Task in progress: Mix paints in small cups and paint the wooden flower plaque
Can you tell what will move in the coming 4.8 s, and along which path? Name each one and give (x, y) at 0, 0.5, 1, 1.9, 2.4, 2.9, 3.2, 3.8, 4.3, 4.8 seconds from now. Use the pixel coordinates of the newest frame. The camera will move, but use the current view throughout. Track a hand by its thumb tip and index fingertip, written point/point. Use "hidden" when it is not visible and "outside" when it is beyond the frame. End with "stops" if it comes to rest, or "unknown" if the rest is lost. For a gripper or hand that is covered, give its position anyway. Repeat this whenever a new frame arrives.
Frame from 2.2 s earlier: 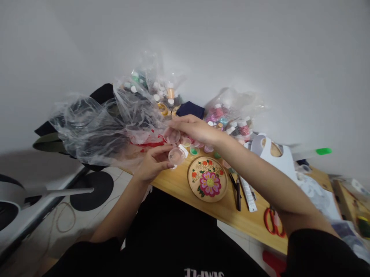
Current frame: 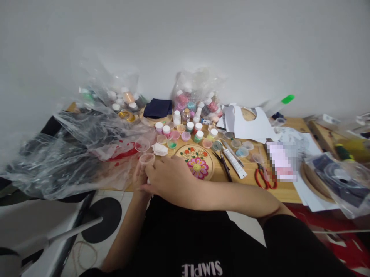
clear plastic cup with hinged lid: hidden hidden (149, 153) (171, 134) (189, 113) (180, 116) (181, 131) (188, 139) stops
small jar of peach pigment: hidden hidden (153, 171) (174, 152) (193, 136) (201, 138) (207, 131) stops
white jar cap: hidden (153, 186) (253, 173) (251, 165) (251, 165) (251, 165) (251, 165) hidden hidden hidden
right hand: (142, 186)/(148, 170) (154, 192)/(149, 193) (247, 174)/(250, 171) (258, 166)/(257, 164) (186, 149)/(194, 130) (193, 145)/(201, 131) (203, 137)/(209, 123) (209, 135)/(204, 118) (210, 138)/(205, 123) (209, 138)/(205, 125)

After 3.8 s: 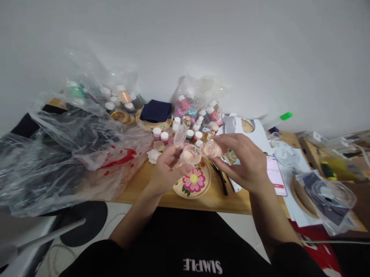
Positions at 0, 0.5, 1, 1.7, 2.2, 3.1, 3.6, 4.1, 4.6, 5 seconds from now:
clear plastic cup with hinged lid: (190, 156) (191, 157) (190, 157) (186, 159) (185, 158) (183, 158) (183, 158) (183, 159) (185, 162) (188, 163)
small jar of peach pigment: (212, 149) (213, 152) (211, 152) (206, 155) (205, 154) (203, 154) (201, 154) (201, 156) (204, 161) (205, 164)
left hand: (196, 169)/(189, 149) (196, 168)/(191, 150) (196, 167)/(191, 151) (192, 171)/(188, 151) (190, 169)/(187, 152) (189, 170)/(185, 152) (190, 172)/(185, 152) (190, 172)/(185, 153) (192, 177)/(186, 156) (195, 177)/(190, 157)
right hand: (213, 155)/(212, 139) (214, 158)/(212, 145) (213, 159)/(212, 146) (211, 159)/(209, 149) (211, 158)/(209, 147) (209, 158)/(205, 148) (209, 158)/(205, 150) (208, 161)/(204, 151) (206, 168)/(207, 150) (201, 173)/(205, 157)

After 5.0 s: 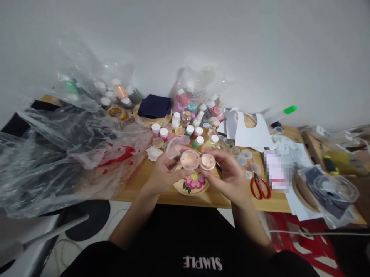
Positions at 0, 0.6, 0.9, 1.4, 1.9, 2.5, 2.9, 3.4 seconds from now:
clear plastic cup with hinged lid: (190, 160) (169, 147) (175, 144) (171, 144) (162, 142) (148, 137) (139, 140) (145, 139)
small jar of peach pigment: (208, 162) (248, 184) (256, 187) (253, 176) (251, 172) stops
left hand: (197, 175)/(191, 154) (177, 155)/(171, 142) (182, 154)/(175, 139) (178, 153)/(171, 138) (171, 149)/(161, 135) (158, 143)/(149, 132) (149, 147)/(141, 135) (155, 148)/(146, 134)
right hand: (203, 171)/(207, 155) (238, 186)/(247, 182) (247, 185)/(255, 183) (244, 174)/(250, 172) (243, 169)/(249, 169) (255, 173)/(261, 173) (237, 178)/(237, 183) (255, 181)/(259, 186)

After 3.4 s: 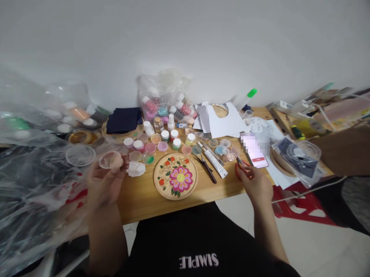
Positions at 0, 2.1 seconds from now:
clear plastic cup with hinged lid: (110, 161) (109, 173)
left hand: (122, 167)/(112, 154) (116, 179)/(114, 164)
right hand: (238, 167)/(243, 170) (206, 113)/(205, 115)

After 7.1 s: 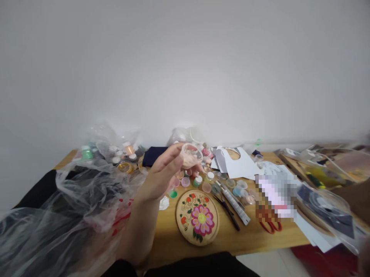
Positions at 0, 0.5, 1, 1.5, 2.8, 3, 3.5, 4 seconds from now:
clear plastic cup with hinged lid: (191, 156) (213, 164) (214, 158) (210, 156) (197, 151) (194, 148) (193, 148) (199, 152)
clear plastic pipette: hidden (308, 209) (285, 218) hidden hidden hidden hidden hidden
palette knife with dark handle: (230, 213) (230, 213) (230, 213) (230, 213) (273, 154) (269, 142) (249, 148) (247, 156)
left hand: (184, 156)/(194, 153) (207, 161)/(214, 159) (213, 153)/(219, 154) (208, 151)/(215, 154) (192, 144)/(199, 147) (189, 143)/(197, 146) (192, 143)/(196, 146) (197, 147)/(199, 147)

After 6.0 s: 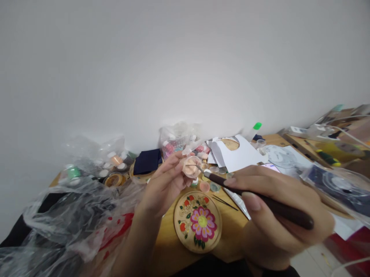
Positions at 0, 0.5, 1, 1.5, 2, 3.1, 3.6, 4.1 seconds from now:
clear plastic cup with hinged lid: (193, 167) (193, 168) (193, 169) (193, 169) (194, 169) (194, 170) (199, 172) hidden
palette knife with dark handle: (231, 185) (232, 188) (230, 187) (231, 187) hidden (230, 188) (224, 169) (207, 167)
left hand: (186, 163)/(191, 158) (186, 164)/(190, 157) (186, 165)/(190, 157) (186, 164)/(190, 157) (187, 164)/(191, 157) (188, 167)/(192, 158) (209, 188)/(206, 165) unknown
right hand: (240, 194)/(229, 192) (248, 194)/(235, 198) (243, 191)/(235, 196) (242, 195)/(232, 198) unknown

